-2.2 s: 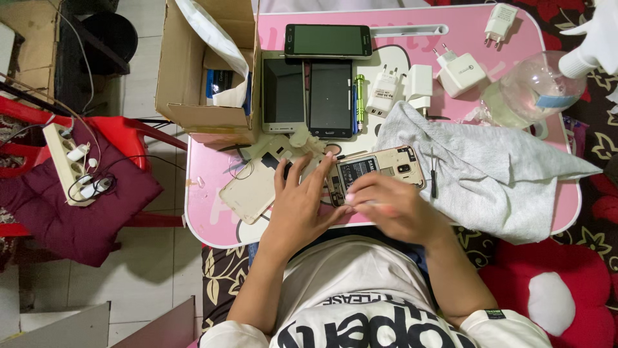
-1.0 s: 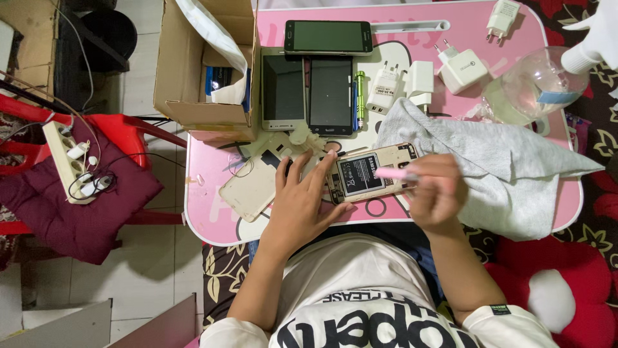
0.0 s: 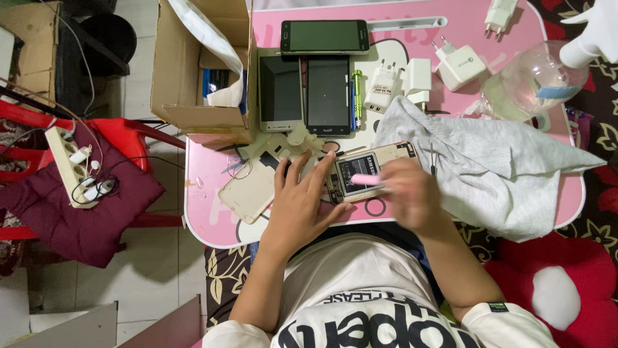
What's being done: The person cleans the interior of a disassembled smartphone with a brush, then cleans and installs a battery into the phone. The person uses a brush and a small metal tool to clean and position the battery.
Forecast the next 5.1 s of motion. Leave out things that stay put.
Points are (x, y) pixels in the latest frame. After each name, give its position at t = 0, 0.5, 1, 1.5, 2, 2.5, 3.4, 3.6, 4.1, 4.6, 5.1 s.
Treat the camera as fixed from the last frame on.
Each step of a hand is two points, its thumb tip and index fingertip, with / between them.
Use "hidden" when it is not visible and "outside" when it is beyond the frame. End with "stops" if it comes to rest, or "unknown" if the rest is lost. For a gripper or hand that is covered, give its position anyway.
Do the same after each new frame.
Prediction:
pink and white brush: (375, 181) (373, 183) (372, 178) (386, 173) (372, 173) (387, 188) (372, 185) (361, 183) (380, 176) (382, 184) (387, 170)
right hand: (392, 181)/(391, 179) (377, 176)/(378, 176) (383, 175)/(386, 171) (393, 174)/(380, 170) (380, 168)/(379, 161) (393, 193)/(380, 189) (373, 188)/(370, 184) (365, 185)/(364, 177) (392, 176)/(384, 174) (385, 177)/(381, 165) (400, 174)/(397, 170)

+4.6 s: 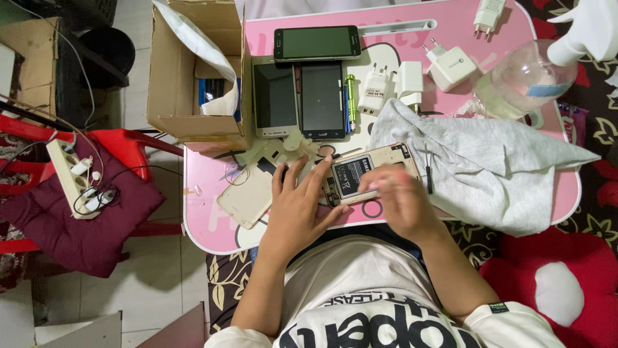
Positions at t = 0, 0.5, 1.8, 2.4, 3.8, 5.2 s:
pink and white brush: (377, 187) (381, 173) (377, 172) (378, 171) (374, 167) (351, 178)
left hand: (347, 208)/(326, 157) (347, 208)/(326, 158) (346, 209)/(326, 160) (352, 223)/(330, 167) stops
right hand: (380, 180)/(376, 168) (393, 176)/(391, 172) (381, 178)/(376, 172) (390, 167)/(380, 158) (385, 167)/(374, 165) (353, 178)/(351, 164)

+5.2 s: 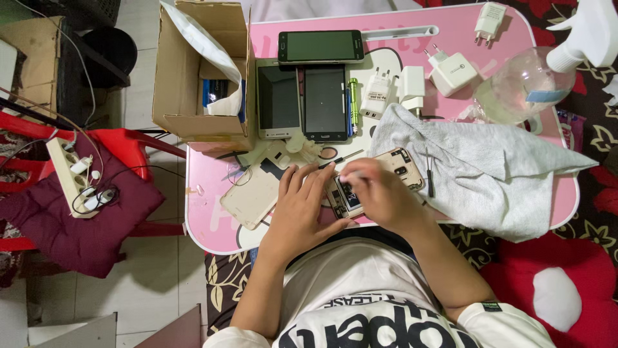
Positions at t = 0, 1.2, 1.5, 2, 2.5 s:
pink and white brush: (353, 178) (353, 184) (347, 196) (339, 208) (354, 197)
right hand: (355, 178)/(354, 164) (367, 177)/(366, 173) (352, 183)/(340, 172) (335, 203)/(333, 185) (370, 192)/(360, 186)

